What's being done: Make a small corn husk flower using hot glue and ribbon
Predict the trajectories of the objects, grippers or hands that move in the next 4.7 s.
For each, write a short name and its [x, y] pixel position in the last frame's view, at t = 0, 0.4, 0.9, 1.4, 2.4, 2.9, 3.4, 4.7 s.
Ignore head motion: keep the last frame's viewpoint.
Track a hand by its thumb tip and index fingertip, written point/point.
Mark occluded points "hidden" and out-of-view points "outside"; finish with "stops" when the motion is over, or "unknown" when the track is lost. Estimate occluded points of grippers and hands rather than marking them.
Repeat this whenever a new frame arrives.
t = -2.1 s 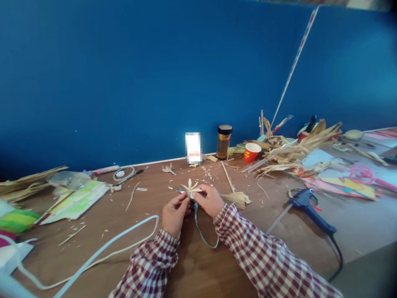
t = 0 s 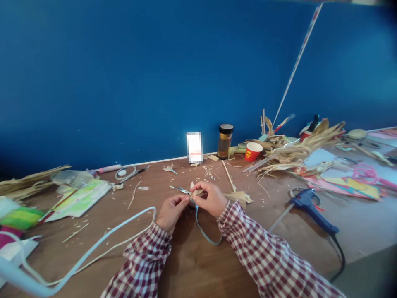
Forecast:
corn husk flower: [194, 194] [194, 194] [194, 194] [193, 194] [187, 189] stops
right hand: [193, 196]/[191, 193] [194, 196]/[191, 192] [195, 197]/[191, 191] [195, 198]/[190, 191] [195, 188]/[194, 186] [191, 195]/[191, 197] stops

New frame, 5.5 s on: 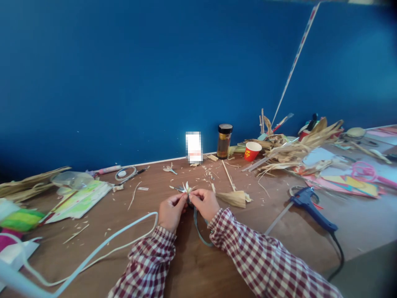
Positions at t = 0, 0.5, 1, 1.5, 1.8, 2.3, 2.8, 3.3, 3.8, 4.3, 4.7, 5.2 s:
corn husk flower: [187, 190] [188, 190] [190, 191] [188, 190] [188, 191] [187, 190] [186, 190] [184, 189] [173, 186] [179, 187] [181, 188] [183, 188]
light blue ribbon: [200, 234] [199, 234] [199, 234] [198, 233] [199, 235] [198, 234] [198, 234] [199, 229] [201, 212] [198, 214] stops
left hand: [188, 195]/[189, 194] [188, 196]/[188, 194] [189, 197]/[190, 194] [187, 197]/[188, 194] [189, 199]/[191, 195] [186, 194]/[186, 191] [187, 195]/[187, 191] [185, 193]/[185, 192] [174, 191]/[175, 190] [181, 193]/[182, 191] stops
right hand: [190, 195]/[188, 197] [190, 195]/[189, 197] [192, 196]/[191, 197] [192, 194]/[187, 198] [191, 197]/[187, 198] [190, 194]/[185, 195] [190, 195]/[185, 195] [189, 195]/[189, 194] [199, 183]/[197, 178] [198, 183]/[197, 187] [196, 186]/[195, 189] [198, 184]/[197, 185]

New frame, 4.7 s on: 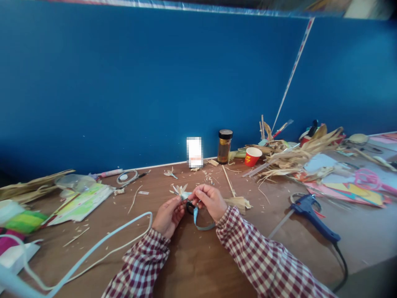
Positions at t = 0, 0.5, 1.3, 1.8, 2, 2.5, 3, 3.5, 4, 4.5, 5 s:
corn husk flower: [181, 193] [182, 193] [182, 193] [188, 195] stops
left hand: [182, 197]/[184, 196] [182, 197]/[185, 196] [179, 196]/[182, 197] [187, 201]/[187, 197] [191, 203]/[191, 200] [192, 205]/[192, 199] [192, 203]/[190, 202] [194, 204]/[188, 198] [191, 201]/[190, 201] stops
right hand: [196, 191]/[194, 194] [198, 189]/[197, 190] [198, 189]/[197, 185] [192, 199]/[192, 199] [194, 197]/[193, 199] [195, 196]/[192, 199] [191, 200]/[191, 200] [193, 200]/[191, 200] [194, 200]/[193, 201] [194, 201]/[192, 200] [193, 204]/[193, 203]

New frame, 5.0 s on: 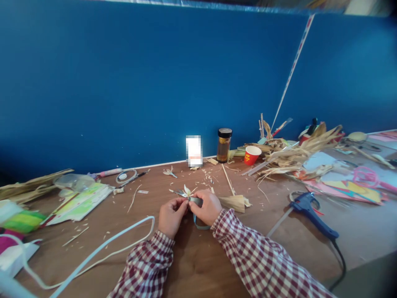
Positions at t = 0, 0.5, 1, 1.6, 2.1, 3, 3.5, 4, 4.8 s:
light blue ribbon: [197, 226] [196, 225] [197, 225] [197, 226] [197, 225] [198, 222] [205, 213] [207, 211] [207, 211]
blue hot glue gun: [310, 210] [310, 210] [310, 210] [310, 210] [310, 210] [310, 210] [310, 210] [316, 210] [338, 194]
right hand: [192, 202]/[192, 202] [195, 198]/[193, 199] [193, 199]/[194, 199] [193, 199]/[193, 200] [194, 197]/[193, 198] [201, 193]/[201, 186] [232, 229]/[227, 223] [317, 225]/[313, 228] [339, 204]/[333, 199]

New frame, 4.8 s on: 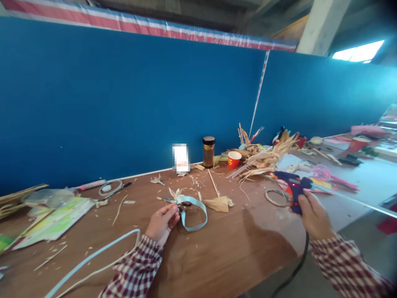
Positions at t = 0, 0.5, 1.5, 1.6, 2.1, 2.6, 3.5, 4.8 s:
light blue ribbon: [194, 214] [195, 215] [187, 226] stops
blue hot glue gun: [296, 187] [218, 205] [197, 205] stops
right hand: [296, 195]/[294, 192] [218, 219]/[218, 220] [202, 206]/[198, 217] stops

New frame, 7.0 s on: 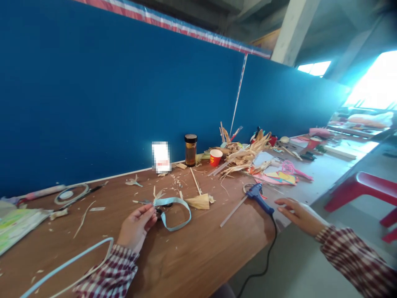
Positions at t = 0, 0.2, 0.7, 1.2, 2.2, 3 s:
corn husk flower: [156, 199] [157, 198] [157, 197] [165, 200] [167, 201] [164, 206]
light blue ribbon: [175, 214] [176, 214] [168, 226] [175, 218] stops
left hand: [153, 211]/[153, 206] [154, 210]/[152, 205] [156, 209]/[154, 203] [165, 213]/[164, 210] [164, 211]/[168, 209] [168, 213]/[167, 219]
right hand: [280, 207]/[275, 203] [259, 211]/[253, 206] [169, 194]/[164, 198] [167, 201]/[165, 196] [169, 201]/[167, 199] [166, 206]/[165, 205]

